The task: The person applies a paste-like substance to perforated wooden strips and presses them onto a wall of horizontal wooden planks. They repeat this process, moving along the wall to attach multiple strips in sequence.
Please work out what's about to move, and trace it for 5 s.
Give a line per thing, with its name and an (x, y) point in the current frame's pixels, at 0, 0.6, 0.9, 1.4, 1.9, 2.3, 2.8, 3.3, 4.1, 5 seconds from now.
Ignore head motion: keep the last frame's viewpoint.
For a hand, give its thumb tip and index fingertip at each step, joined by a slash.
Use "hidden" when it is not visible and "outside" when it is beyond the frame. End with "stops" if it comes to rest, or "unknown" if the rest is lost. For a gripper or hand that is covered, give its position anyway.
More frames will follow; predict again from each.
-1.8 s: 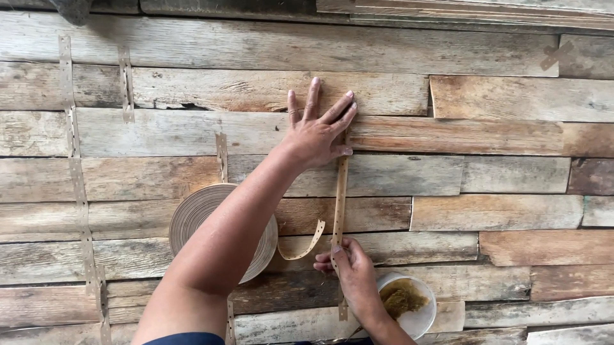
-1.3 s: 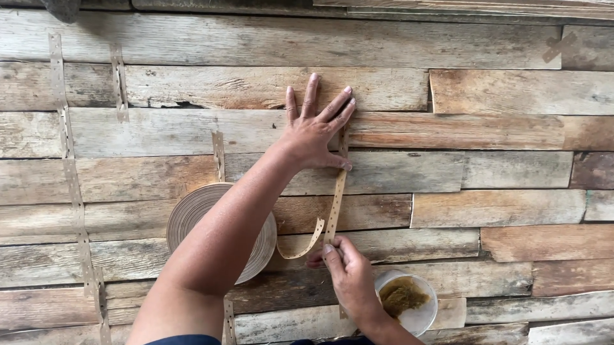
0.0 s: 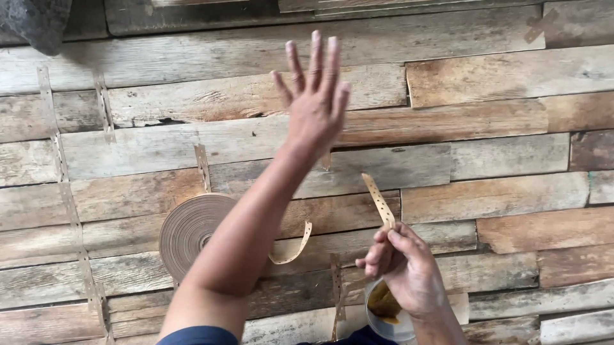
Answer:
perforated brown tape strip: (384, 213) (386, 209) (375, 211) (388, 242) (492, 338) outside (433, 179) (412, 181) (416, 186) (411, 191)
left hand: (350, 80)/(330, 39) (357, 35)/outside (361, 59)/(354, 19) (381, 201)/(385, 195) (513, 317)/(500, 305) unknown
right hand: (391, 236)/(378, 240) (384, 236)/(372, 239) (376, 231)/(361, 237) (383, 270)/(373, 273) (469, 344)/(456, 337) outside (434, 132)/(426, 149) (418, 130)/(408, 145) (418, 127)/(409, 144) (413, 129)/(407, 146)

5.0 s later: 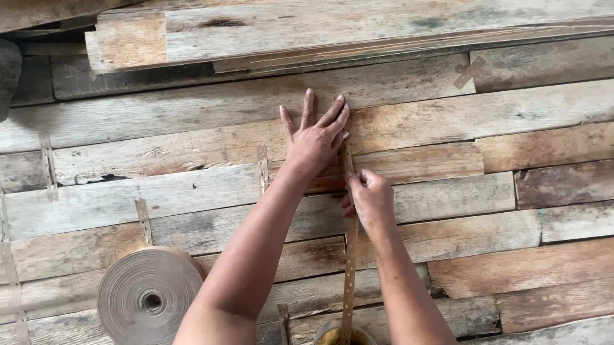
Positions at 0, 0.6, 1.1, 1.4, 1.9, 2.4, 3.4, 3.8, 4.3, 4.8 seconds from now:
perforated brown tape strip: (351, 235) (352, 241) (350, 244) (350, 247) (356, 246) (356, 252) (358, 248) (358, 250) (365, 262) (443, 310)
left hand: (346, 137)/(349, 108) (356, 158)/(348, 105) (357, 168)/(348, 106) (357, 171)/(347, 105) (349, 145)/(322, 67) (345, 114)/(308, 59) (357, 151)/(353, 105) (361, 174)/(350, 103) (399, 116)/(393, 88) outside/(432, 333)
right hand: (346, 174)/(342, 190) (350, 175)/(345, 187) (346, 174)/(343, 187) (349, 171)/(354, 181) (345, 178)/(362, 183) (343, 178)/(363, 184) (353, 171)/(364, 187) (356, 177)/(360, 185) (375, 193)/(375, 187) (480, 273)/(499, 249)

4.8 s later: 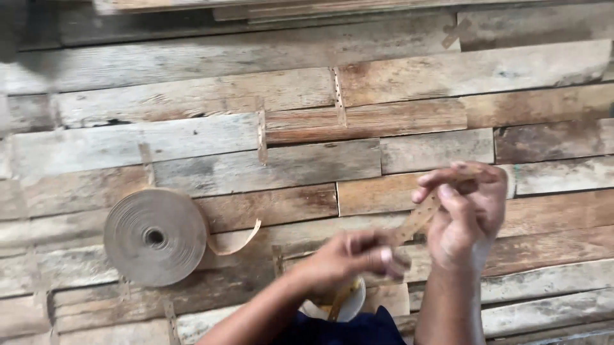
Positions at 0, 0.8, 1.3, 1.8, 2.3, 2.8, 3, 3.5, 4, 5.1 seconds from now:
perforated brown tape strip: (414, 222) (377, 273) (331, 277) (320, 306) outside outside outside outside (326, 267) (340, 241)
clear plastic tub with yellow sponge: (336, 299) (336, 299) (329, 281) (333, 270) (351, 269) (398, 266) stops
left hand: (396, 259)/(405, 248) (329, 333)/(335, 344) (314, 310)/(322, 322) outside outside outside outside outside (314, 228)/(288, 202) (331, 175)/(323, 167)
right hand: (447, 185)/(464, 165) (450, 207)/(459, 185) (343, 324)/(309, 309) (344, 302)/(313, 289) (338, 314)/(329, 284) outside outside outside (340, 311)/(334, 290) (343, 268)/(346, 275)

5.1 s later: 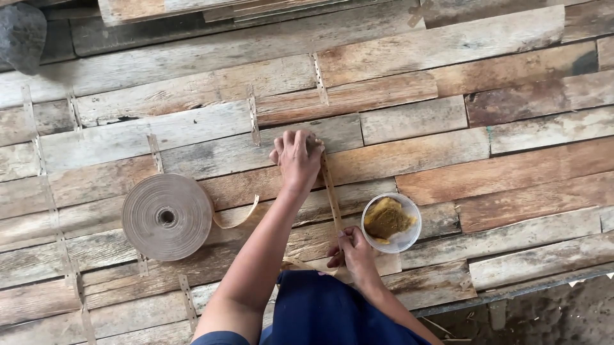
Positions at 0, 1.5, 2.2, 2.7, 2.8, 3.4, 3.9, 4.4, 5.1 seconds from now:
perforated brown tape strip: (334, 206) (338, 214) (340, 221) (336, 221) (335, 222) (292, 264) (332, 251) (328, 241) (328, 239)
left hand: (321, 147)/(312, 140) (336, 176)/(338, 154) (340, 198)/(338, 156) (343, 204)/(338, 156) (343, 205)/(339, 157) (341, 201)/(337, 154) (368, 143)/(361, 114) (368, 144)/(365, 116) (363, 127)/(358, 99)
right hand: (339, 231)/(342, 238) (338, 231)/(336, 236) (340, 231)/(338, 235) (333, 230)/(330, 236) (330, 231)/(328, 237) (295, 265)/(303, 267) (336, 250)/(340, 256) (331, 254)/(336, 251) (330, 254)/(336, 252)

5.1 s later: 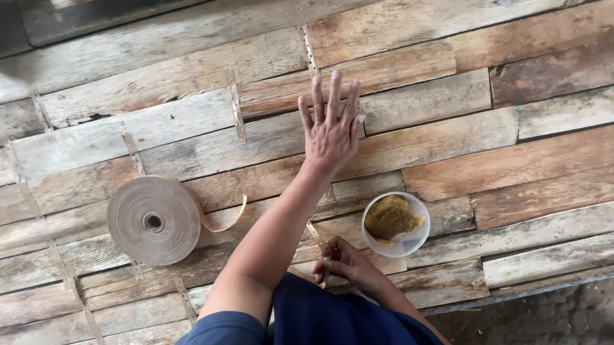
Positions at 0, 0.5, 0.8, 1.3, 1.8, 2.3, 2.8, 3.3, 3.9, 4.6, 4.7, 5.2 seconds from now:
perforated brown tape strip: (321, 244) (321, 243) (322, 243) (323, 246) (337, 265) (406, 254) (404, 223) (393, 213) outside (471, 306) (496, 276) (418, 221)
clear plastic tub with yellow sponge: (395, 224) (395, 224) (395, 224) (395, 224) (395, 224) (395, 224) (395, 224) (391, 212) (398, 224) (499, 197) stops
left hand: (360, 114)/(353, 81) (325, 94)/(309, 60) (364, 120)/(362, 86) (375, 156)/(376, 123) (315, 213)/(314, 193) (374, 276)/(380, 281) (374, 262)/(382, 271) (379, 251)/(384, 264) outside (471, 332)/(474, 292) (448, 308)/(452, 271) (396, 154)/(346, 127)
right hand: (323, 262)/(331, 258) (324, 264)/(334, 257) (322, 260)/(330, 257) (324, 261)/(326, 255) (337, 285)/(334, 278) (437, 257)/(442, 239) (510, 182)/(524, 150) (400, 241)/(374, 225) (402, 255)/(378, 240) (505, 293)/(506, 239) (533, 300)/(535, 252) (435, 265)/(434, 239)

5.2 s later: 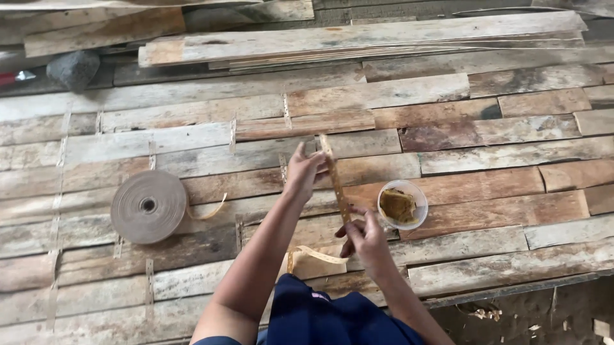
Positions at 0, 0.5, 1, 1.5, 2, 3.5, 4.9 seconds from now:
perforated brown tape strip: (342, 201) (323, 180) (322, 178) (320, 174) (321, 179) (320, 207) (343, 189)
left hand: (326, 153)/(301, 144) (315, 129)/(316, 123) (313, 128)/(312, 125) (309, 121)/(313, 117) (319, 139)/(319, 125) (324, 170)/(323, 136) (355, 136)/(357, 113)
right hand: (348, 224)/(349, 209) (325, 194)/(327, 192) (321, 187)/(324, 187) (321, 187)/(324, 188) (321, 190)/(324, 191) (318, 187)/(315, 188) (343, 191)/(343, 191)

